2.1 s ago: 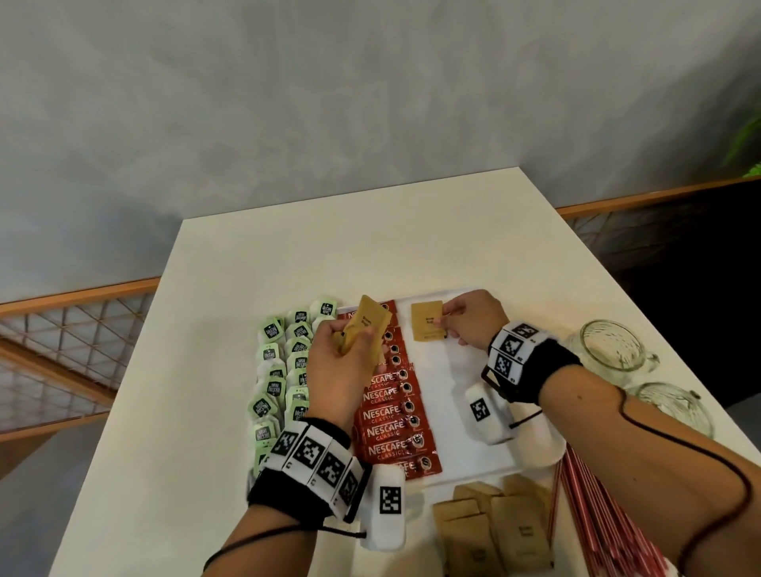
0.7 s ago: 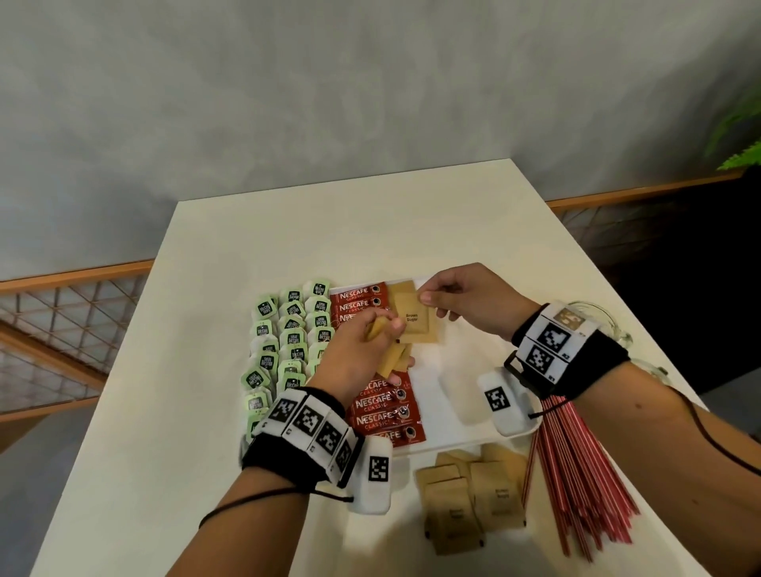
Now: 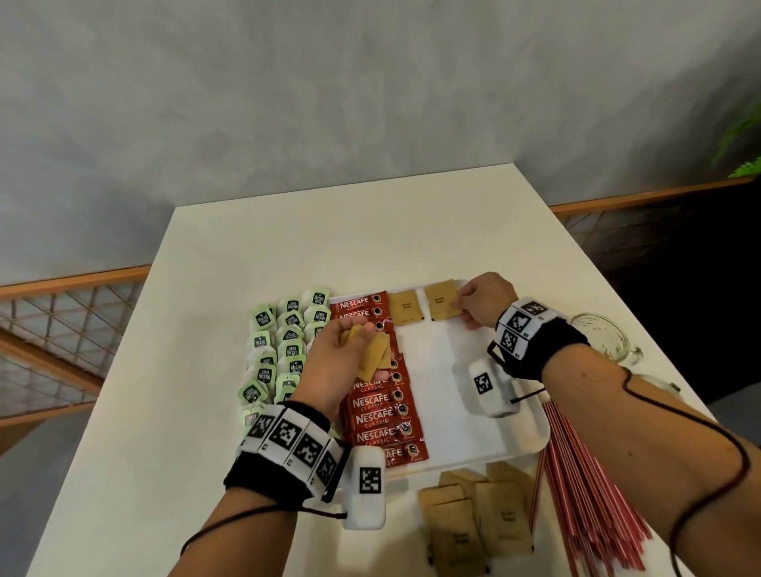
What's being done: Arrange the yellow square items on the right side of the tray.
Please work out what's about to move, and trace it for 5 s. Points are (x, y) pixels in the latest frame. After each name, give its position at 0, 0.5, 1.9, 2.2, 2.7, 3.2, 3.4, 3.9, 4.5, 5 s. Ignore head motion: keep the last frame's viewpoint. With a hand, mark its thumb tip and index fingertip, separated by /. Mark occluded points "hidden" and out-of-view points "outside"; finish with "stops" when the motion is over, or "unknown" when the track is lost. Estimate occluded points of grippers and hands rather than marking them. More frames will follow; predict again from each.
yellow-brown sugar packet: hidden hidden hidden hidden hidden (400, 347) (409, 349) (446, 320) (442, 325) (441, 323)
yellow-brown sugar packet: (372, 352) (374, 353) (393, 364) (387, 372) (351, 346) (387, 367) (396, 374) (376, 352) (378, 349) (401, 368)
left hand: (373, 322)/(371, 320) (360, 318)/(369, 326) (406, 334)/(406, 336) (391, 336)/(394, 343) (348, 337)/(354, 325) (403, 360)/(385, 335) (415, 375)/(399, 343) (379, 352)/(379, 323) (373, 349)/(370, 338) (391, 341)/(396, 331)
right hand: (457, 303)/(455, 303) (443, 304)/(451, 305) (428, 352)/(431, 352) (426, 348)/(429, 348) (420, 328)/(429, 328) (410, 339)/(410, 340) (423, 338)/(424, 341) (457, 323)/(459, 327) (452, 324)/(455, 330) (402, 358)/(408, 354)

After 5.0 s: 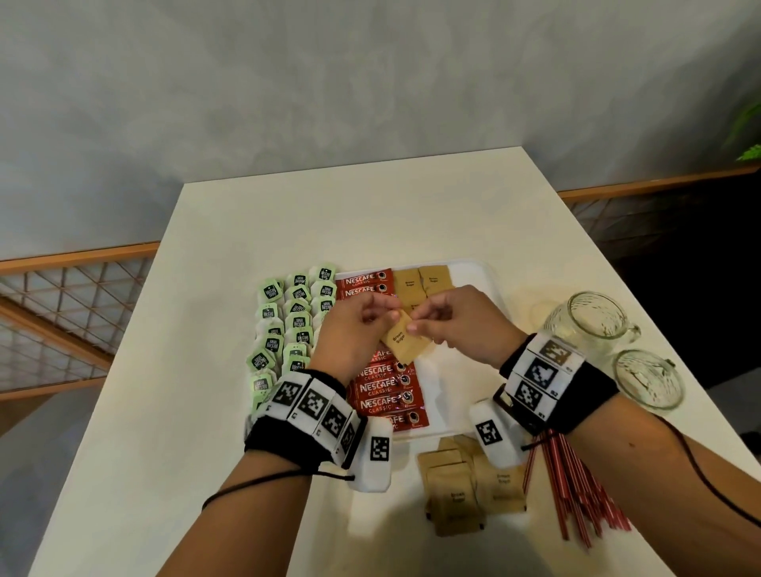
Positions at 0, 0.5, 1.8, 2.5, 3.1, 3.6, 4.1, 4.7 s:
yellow-brown sugar packet: (405, 338) (428, 331) (419, 323) stops
yellow-brown sugar packet: hidden hidden hidden hidden hidden (527, 496) (511, 477) (512, 495)
yellow-brown sugar packet: hidden hidden (462, 494) (451, 475) (415, 478) (442, 477) stops
left hand: (396, 313)/(400, 304) (373, 308)/(383, 300) (470, 520)/(449, 445) (466, 476)/(452, 452) (420, 474)/(418, 450) (441, 462)/(437, 449) (454, 488)/(443, 452) (452, 489)/(445, 454)
right hand: (406, 330)/(412, 326) (438, 332)/(445, 331) (505, 511)/(485, 446) (470, 488)/(480, 456) (450, 508)/(474, 472) (469, 490)/(471, 462) (516, 480)/(517, 453) (504, 503)/(508, 469)

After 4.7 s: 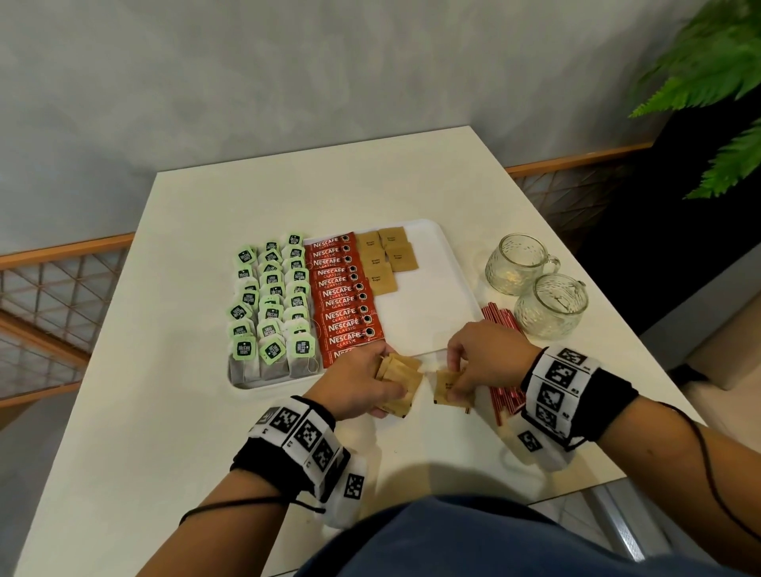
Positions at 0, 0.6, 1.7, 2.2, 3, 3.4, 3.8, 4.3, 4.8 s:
yellow-brown sugar packet: (452, 388) (417, 283) hidden hidden (406, 269) stops
yellow-brown sugar packet: hidden hidden (367, 272) (399, 258) (387, 297) stops
yellow-brown sugar packet: hidden hidden hidden (347, 269) (341, 277) (366, 286) (412, 256) (418, 292) (415, 289)
yellow-brown sugar packet: hidden hidden hidden hidden hidden hidden (341, 256) (345, 268) (365, 274)
yellow-brown sugar packet: (398, 383) (358, 305) (370, 284) (347, 278) (338, 284) (347, 272) (328, 266) (333, 279) (350, 285)
left hand: (405, 392)/(399, 368) (367, 311)/(359, 289) (374, 278)/(362, 266) (330, 261)/(336, 265) (324, 265)/(330, 270) (355, 266)/(352, 269) (329, 252)/(322, 259) (334, 266)/(330, 271) (354, 271)/(351, 274)
right hand: (448, 399)/(451, 375) (424, 283)/(425, 278) (377, 274)/(383, 266) (406, 251)/(411, 248) (392, 274)/(405, 273) (367, 289)/(381, 285) (416, 258)/(426, 259) (421, 291)/(431, 294) (396, 261)/(400, 265)

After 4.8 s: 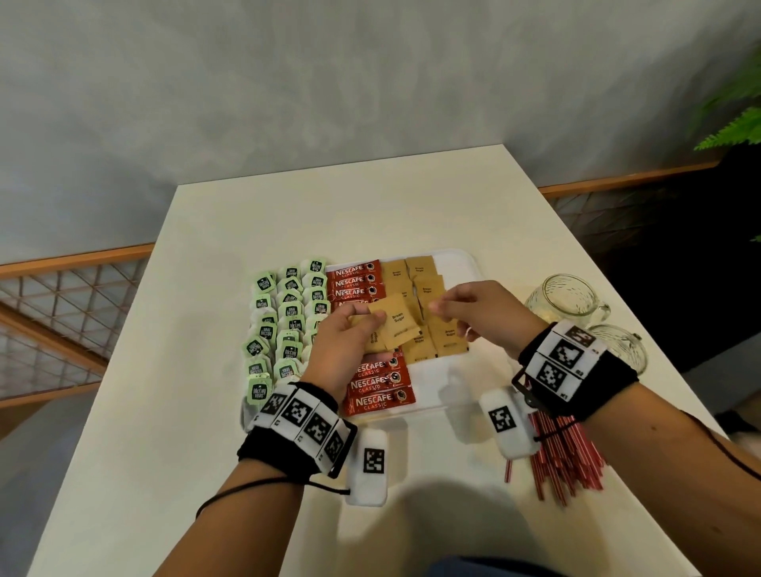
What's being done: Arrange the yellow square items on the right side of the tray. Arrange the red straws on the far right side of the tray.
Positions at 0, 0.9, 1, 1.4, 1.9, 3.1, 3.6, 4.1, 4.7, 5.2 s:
yellow-brown sugar packet: (396, 320) (429, 339) (434, 361) (429, 374) stops
yellow-brown sugar packet: (379, 332) (356, 322) (352, 319) (358, 311) (397, 319) (460, 368) stops
bunch of red straws: (564, 452) (564, 452) (564, 452) (564, 452) (564, 452) (564, 452) (564, 452) (582, 449) (499, 445) (454, 464)
left hand: (383, 314)/(380, 317) (362, 311)/(361, 298) (353, 318)/(352, 297) (360, 317)/(356, 301) (396, 329)/(396, 323) (412, 337)/(416, 324) (500, 407)/(490, 413) (576, 447)/(528, 423) (444, 427)/(449, 407) (427, 444)/(419, 415)
right hand: (430, 305)/(434, 309) (432, 346)/(448, 341) (437, 367)/(451, 358) (431, 378)/(447, 371) (423, 327)/(429, 316) (461, 367)/(475, 367) (575, 389)/(573, 408) (578, 430)/(564, 443) (525, 405)/(534, 415) (464, 457)/(453, 435)

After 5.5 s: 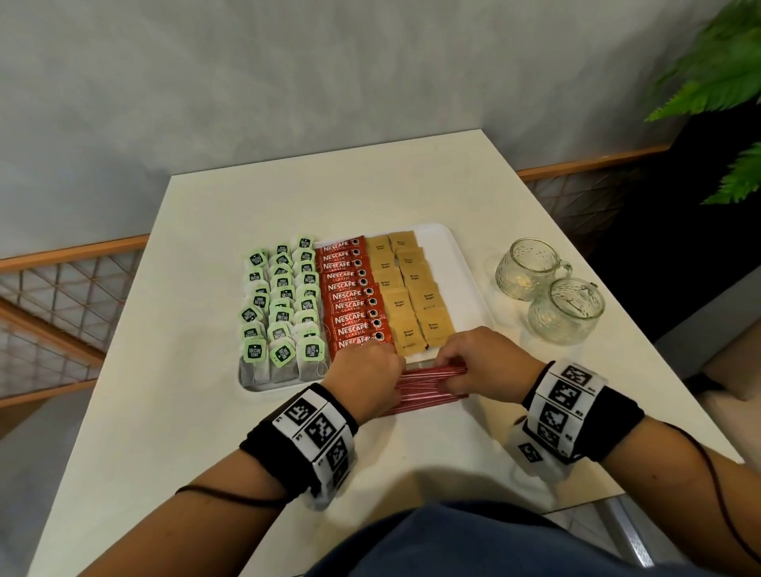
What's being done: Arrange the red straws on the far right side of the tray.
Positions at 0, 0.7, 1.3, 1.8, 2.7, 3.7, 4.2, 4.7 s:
bunch of red straws: (419, 381) (423, 360) (386, 293) (386, 293) (423, 321) (425, 314) (428, 319) (422, 306)
left hand: (402, 379)/(398, 363) (420, 371)/(407, 360) (400, 288)/(415, 310) (405, 291)/(415, 298) (430, 336)/(420, 334) (429, 289)/(418, 290) (431, 344)/(424, 345) (437, 327)/(433, 330)
right hand: (443, 387)/(432, 377) (429, 371)/(429, 363) (414, 367)/(427, 241) (405, 356)/(404, 245) (446, 279)/(426, 270) (438, 281)/(475, 310) (489, 244)/(457, 249) (436, 281)/(448, 241)

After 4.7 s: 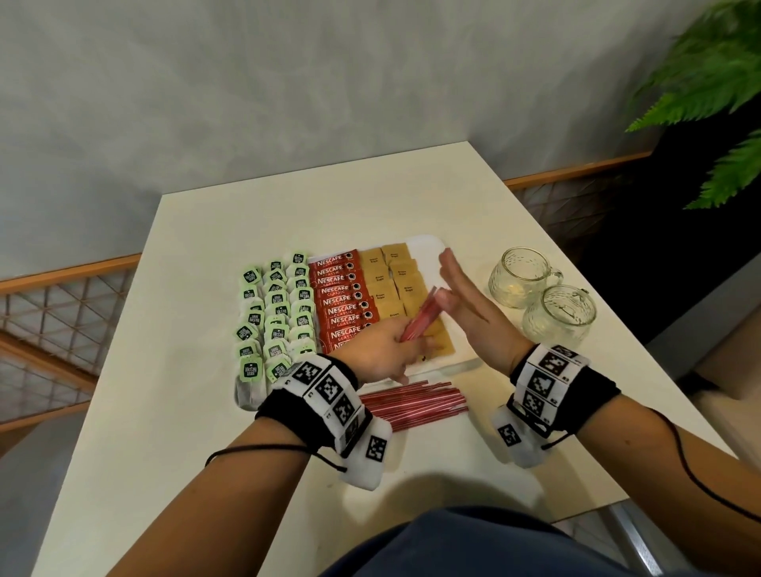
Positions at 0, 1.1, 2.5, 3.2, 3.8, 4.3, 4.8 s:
bunch of red straws: (419, 321) (429, 301) (439, 274) (440, 271) (437, 264) stops
left hand: (434, 340)/(430, 342) (448, 319)/(446, 333) (428, 278)/(428, 273) (454, 301)/(431, 251) (454, 296)/(432, 245) (445, 295)/(431, 247) (432, 304)/(422, 258)
right hand: (431, 295)/(441, 254) (424, 293)/(439, 322) (435, 261)/(436, 248) (461, 309)/(439, 259) (442, 297)/(435, 247) (454, 279)/(449, 252) (449, 300)/(446, 264)

